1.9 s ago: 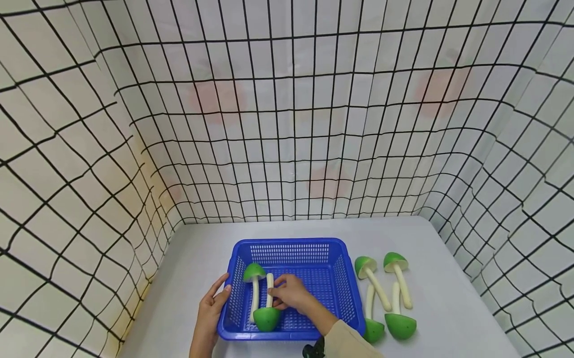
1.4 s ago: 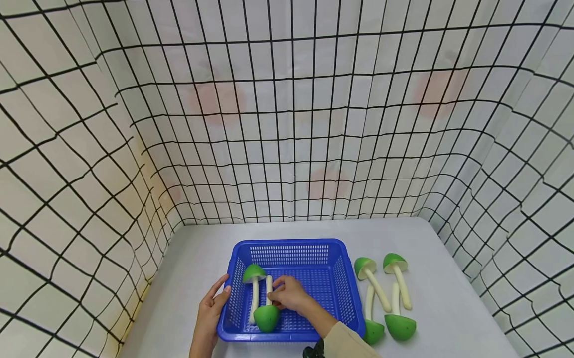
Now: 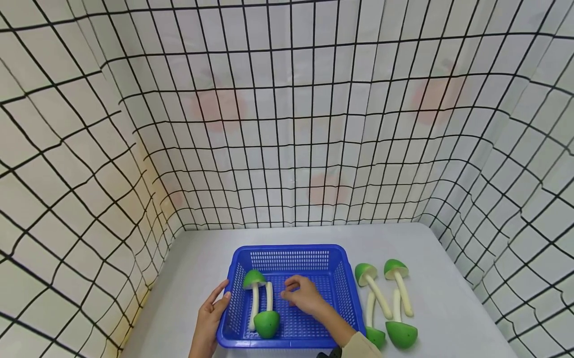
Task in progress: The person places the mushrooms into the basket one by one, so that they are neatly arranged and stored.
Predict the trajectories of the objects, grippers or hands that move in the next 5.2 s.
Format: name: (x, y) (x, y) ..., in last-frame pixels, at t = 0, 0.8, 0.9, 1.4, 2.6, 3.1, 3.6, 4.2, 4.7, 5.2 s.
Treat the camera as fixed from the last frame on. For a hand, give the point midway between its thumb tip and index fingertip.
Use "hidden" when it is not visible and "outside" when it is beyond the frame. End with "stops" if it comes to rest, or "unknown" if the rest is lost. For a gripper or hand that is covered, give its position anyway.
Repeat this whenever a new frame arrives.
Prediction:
right hand: (287, 289) (308, 287) (309, 286) (326, 280) (359, 267) (376, 267) (394, 273) (407, 282) (409, 286) (405, 291)

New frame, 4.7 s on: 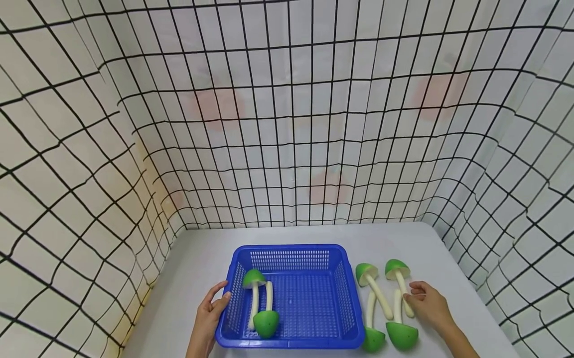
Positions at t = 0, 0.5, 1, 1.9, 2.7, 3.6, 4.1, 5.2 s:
green-capped toy mushroom: (401, 282) (401, 283) (403, 279) (399, 273) (388, 264) (357, 258) (342, 260) (323, 265)
right hand: (410, 287) (407, 291) (408, 286) (403, 281) (392, 273) (361, 267) (347, 271) (327, 274)

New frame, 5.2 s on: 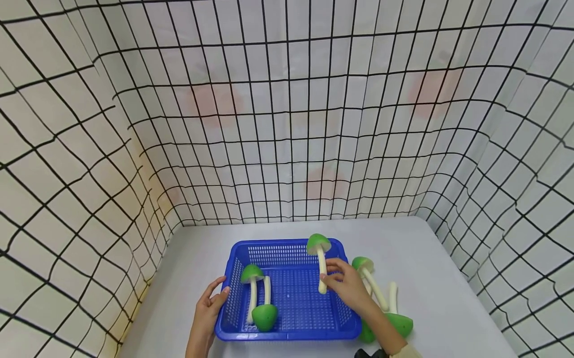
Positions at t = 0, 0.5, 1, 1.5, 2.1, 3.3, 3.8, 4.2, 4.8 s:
green-capped toy mushroom: (321, 259) (314, 259) (310, 261) (304, 262) (297, 265) (287, 270) (283, 270) (280, 273) (278, 277)
right hand: (325, 268) (318, 269) (313, 270) (308, 272) (301, 275) (292, 280) (288, 279) (286, 282) (283, 288)

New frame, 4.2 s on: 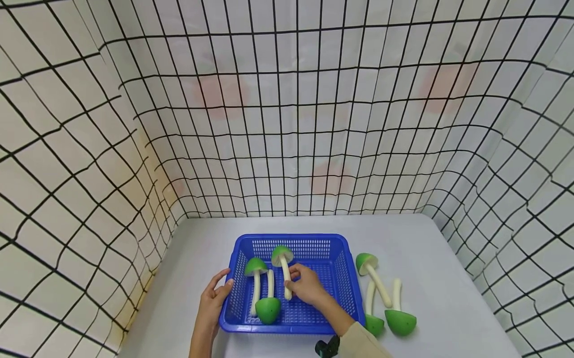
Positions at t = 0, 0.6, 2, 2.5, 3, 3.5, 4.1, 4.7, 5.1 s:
right hand: (290, 277) (286, 283) (298, 277) (306, 273) (316, 270) (328, 267) (347, 263) (363, 261) (376, 260)

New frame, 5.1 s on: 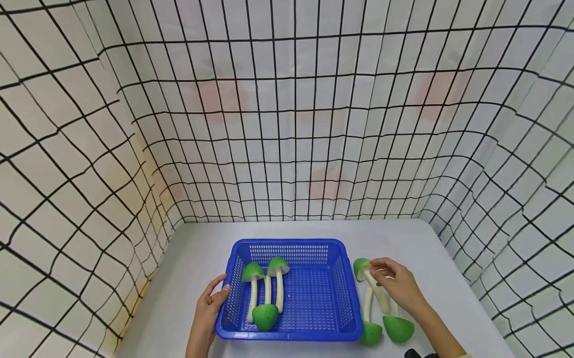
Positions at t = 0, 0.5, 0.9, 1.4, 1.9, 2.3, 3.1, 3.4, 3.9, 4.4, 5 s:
green-capped toy mushroom: (395, 316) (395, 316) (395, 316) (395, 316) (395, 315) (398, 315) (395, 304) (381, 290) (359, 280) (343, 284) (323, 281)
right hand: (374, 265) (384, 272) (391, 278) (394, 286) (396, 291) (398, 290) (394, 277) (379, 263) (358, 251) (339, 256) (323, 258)

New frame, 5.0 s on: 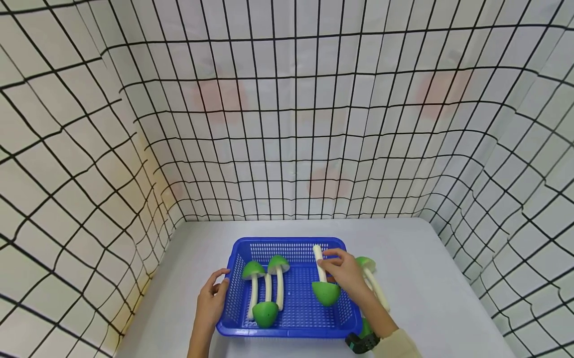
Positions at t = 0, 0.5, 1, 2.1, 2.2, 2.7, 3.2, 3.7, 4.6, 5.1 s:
green-capped toy mushroom: (323, 279) (311, 284) (304, 287) (294, 302) (294, 304) (290, 301) stops
right hand: (323, 257) (311, 262) (304, 265) (294, 281) (295, 282) (294, 283) (295, 282) (307, 276) (347, 258) (372, 258)

